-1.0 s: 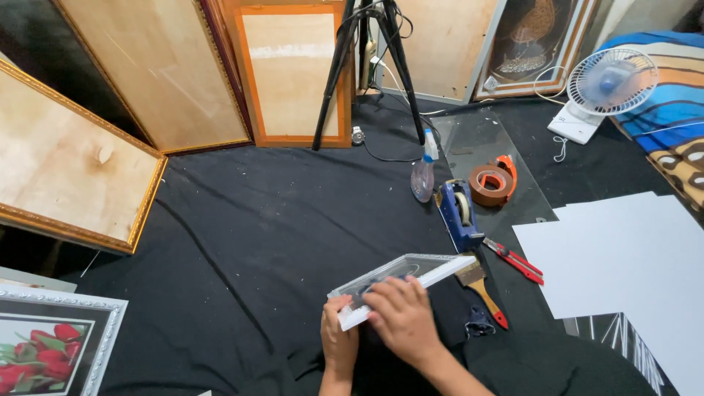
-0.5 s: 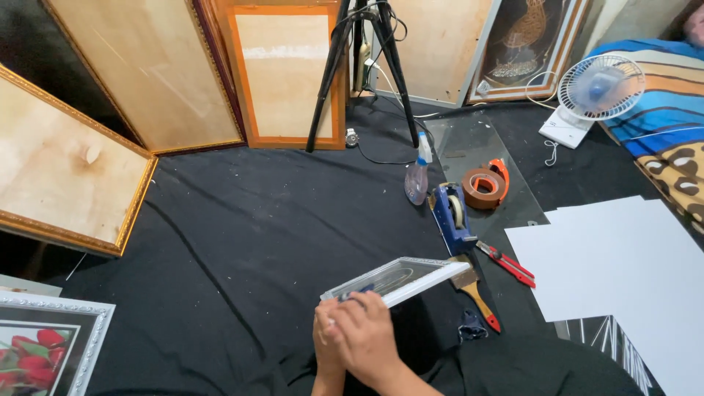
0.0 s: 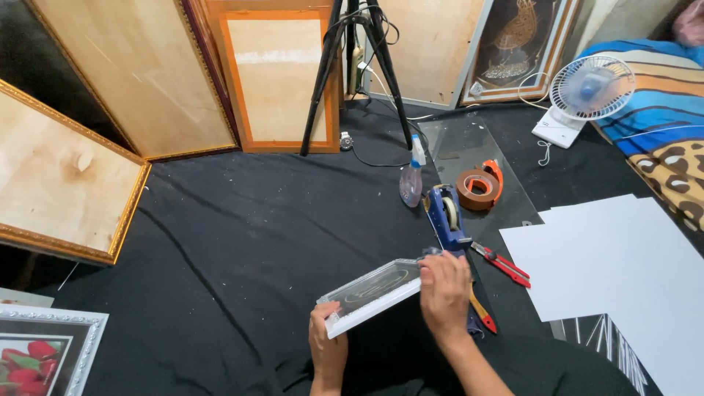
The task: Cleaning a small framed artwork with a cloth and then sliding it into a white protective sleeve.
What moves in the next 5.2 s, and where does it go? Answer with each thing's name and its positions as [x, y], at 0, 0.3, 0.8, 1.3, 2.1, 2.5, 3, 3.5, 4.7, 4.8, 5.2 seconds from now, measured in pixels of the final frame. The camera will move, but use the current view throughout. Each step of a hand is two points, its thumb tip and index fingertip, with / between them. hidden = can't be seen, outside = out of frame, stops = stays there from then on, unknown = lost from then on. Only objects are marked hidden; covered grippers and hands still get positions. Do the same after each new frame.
small white-framed artwork: [384, 293] [389, 286] [384, 283] [377, 281] [400, 283] [387, 288] [385, 290] [384, 290] [384, 287] stops
dark blue cleaning cloth: [433, 254] [345, 299] [436, 257] [415, 253] [401, 282] [370, 288] [325, 312] [430, 266] [309, 309] [308, 311] [318, 307]
left hand: [340, 314]/[335, 309] [338, 314]/[332, 312] [334, 305]/[332, 303] [333, 301]/[326, 296] [339, 312]/[337, 299] [327, 310]/[323, 304] [327, 316]/[322, 307] [324, 311]/[322, 308] [322, 314]/[321, 308] [320, 315]/[319, 308] [327, 314]/[317, 310]
right hand: [428, 270]/[421, 264] [323, 331]/[314, 319] [466, 249]/[441, 245] [420, 264]/[421, 251] [391, 296]/[382, 290] [361, 300]/[355, 293] [320, 320]/[323, 305] [432, 274]/[432, 261] [303, 325]/[303, 311] [315, 324]/[302, 311] [323, 314]/[311, 305]

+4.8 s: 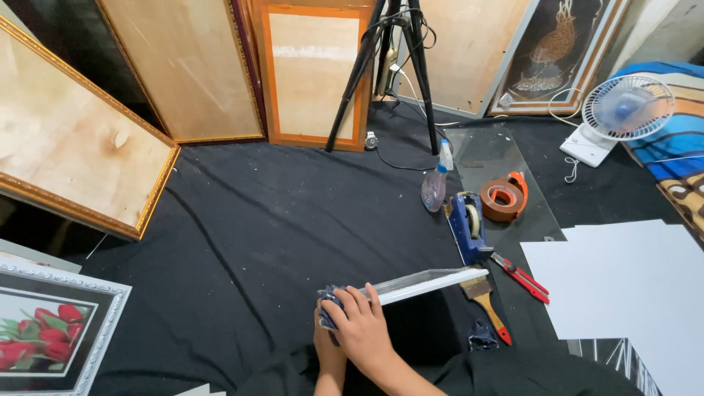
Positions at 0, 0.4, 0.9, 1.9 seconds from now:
dark blue cleaning cloth: [331, 304] [341, 300] [459, 266] [434, 275]
right hand: [336, 317]/[326, 303] [346, 308]/[335, 297] [462, 282]/[457, 268] [429, 295]/[428, 281]

